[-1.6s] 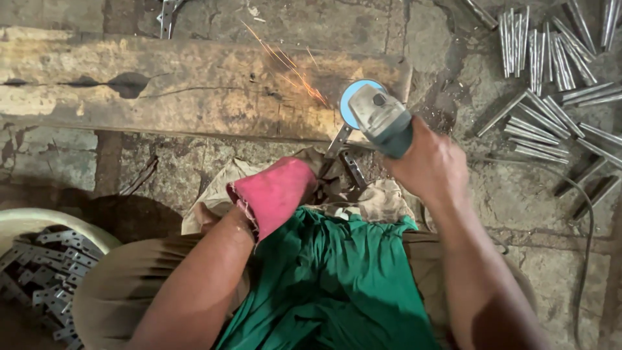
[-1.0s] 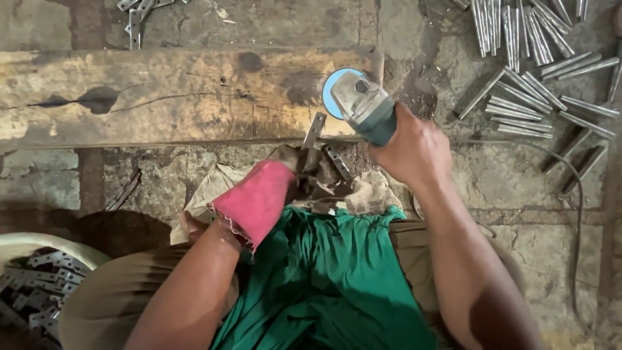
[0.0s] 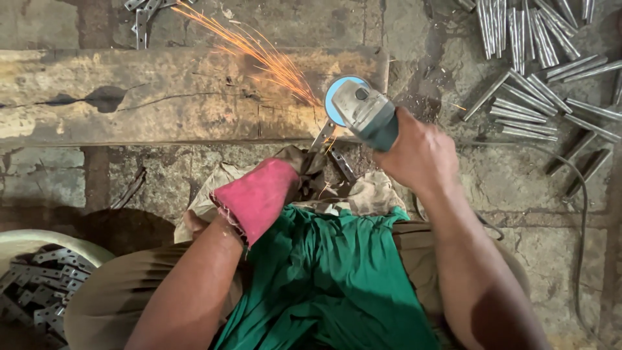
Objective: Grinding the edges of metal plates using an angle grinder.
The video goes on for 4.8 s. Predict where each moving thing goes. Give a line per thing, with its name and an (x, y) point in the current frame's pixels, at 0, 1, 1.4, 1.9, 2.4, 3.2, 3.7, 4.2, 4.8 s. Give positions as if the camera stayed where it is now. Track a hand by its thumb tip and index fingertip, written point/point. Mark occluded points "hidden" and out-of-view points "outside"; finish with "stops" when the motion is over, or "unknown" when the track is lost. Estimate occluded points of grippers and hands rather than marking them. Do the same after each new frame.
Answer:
angle grinder with blue disc: (364, 114) (367, 113) (360, 120) (357, 125) (349, 129) (357, 127) (365, 106) (379, 100) (364, 112)
narrow metal plate with holes: (320, 143) (317, 142) (313, 144) (311, 146) (311, 148) (316, 144) (322, 143) (313, 127) (322, 136)
left hand: (284, 185)/(294, 181) (278, 180)/(283, 162) (276, 193)/(272, 191) (283, 195)/(281, 190) (290, 196)/(292, 188) (283, 193)/(288, 183) (283, 192)/(285, 191) (309, 152)/(296, 159) (314, 154)/(305, 156)
right hand: (376, 152)/(397, 122) (373, 153)/(396, 121) (371, 163)/(392, 129) (371, 166)/(392, 136) (363, 166)/(384, 130) (372, 166)/(390, 138) (373, 146)/(398, 116) (384, 143)/(410, 113) (378, 156)/(401, 116)

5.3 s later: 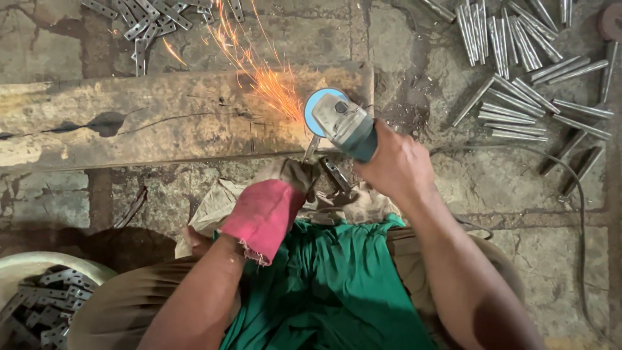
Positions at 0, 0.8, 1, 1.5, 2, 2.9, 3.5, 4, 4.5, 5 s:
angle grinder with blue disc: (344, 125) (358, 112) (351, 115) (361, 113) (363, 115) (359, 111) (367, 115) (376, 102) (381, 98) (390, 99)
narrow metal plate with holes: (311, 150) (306, 141) (296, 142) (307, 144) (308, 148) (306, 144) (307, 143) (295, 134) (325, 137) (331, 129)
left hand: (289, 193)/(290, 196) (287, 197)/(291, 199) (288, 196)/(293, 197) (286, 208)/(291, 202) (289, 210)/(292, 203) (285, 217)/(292, 203) (288, 205)/(295, 198) (284, 196)/(291, 185) (304, 163)/(303, 162) (304, 164)/(305, 163)
right hand: (359, 163)/(375, 133) (367, 152)/(388, 118) (359, 151)/(378, 119) (362, 150)/(382, 120) (359, 153)/(384, 117) (358, 149)/(378, 114) (366, 152)/(387, 116) (370, 141)/(401, 109) (375, 139)/(409, 106) (384, 141)/(412, 107)

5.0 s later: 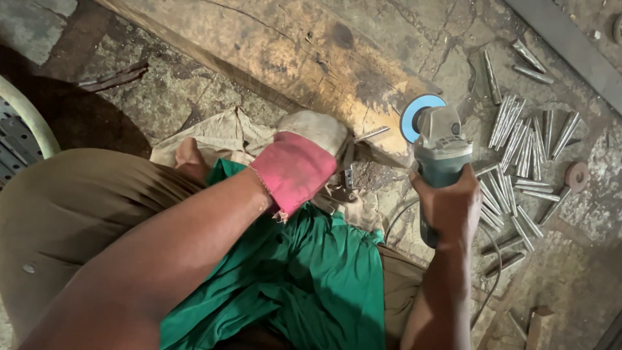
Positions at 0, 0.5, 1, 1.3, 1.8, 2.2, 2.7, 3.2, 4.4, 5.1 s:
angle grinder with blue disc: (440, 147) (417, 151) (410, 152) (410, 137) (401, 142) (400, 137) (410, 135) (392, 136) (411, 129) (412, 135)
narrow metal plate with holes: (369, 135) (361, 141) (356, 140) (358, 136) (352, 133) (352, 129) (359, 126) (365, 143) (369, 132) (325, 118)
left hand: (323, 149)/(321, 148) (322, 150)/(323, 145) (311, 172)/(316, 160) (303, 174)/(308, 178) (304, 167)/(306, 170) (305, 162)/(303, 165) (314, 162)/(319, 163) (326, 171)/(324, 174) (328, 167)/(326, 163) (261, 146)/(257, 144)
right hand: (413, 177)/(449, 165) (400, 184)/(428, 166) (396, 185)/(422, 167) (390, 170)/(417, 150) (386, 176)/(415, 155) (389, 173)/(416, 151) (398, 171)/(425, 154) (386, 176)/(410, 161) (400, 168)/(422, 155) (405, 175)/(424, 159)

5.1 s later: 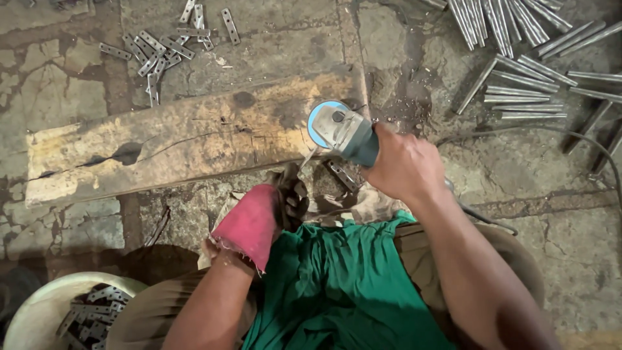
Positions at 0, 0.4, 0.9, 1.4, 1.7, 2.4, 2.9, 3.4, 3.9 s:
angle grinder with blue disc: (346, 133) (336, 148) (332, 148) (346, 128) (359, 132) (374, 130) (374, 135) (367, 138) (370, 134)
narrow metal plate with holes: (307, 158) (299, 164) (299, 164) (290, 175) (289, 171) (272, 180) (254, 182) (265, 193) (282, 176)
left hand: (273, 217)/(273, 216) (266, 209)/(264, 211) (291, 200)/(286, 206) (289, 183)/(282, 195) (271, 196)/(273, 197) (272, 203)/(276, 197) (253, 222)/(271, 209) (255, 213)/(261, 205) (278, 218)/(288, 214)
right hand: (368, 169)/(380, 139) (360, 181)/(373, 148) (355, 181)/(368, 145) (360, 164)/(378, 131) (364, 173)/(389, 133) (371, 171)/(400, 134) (369, 175)/(396, 142) stops

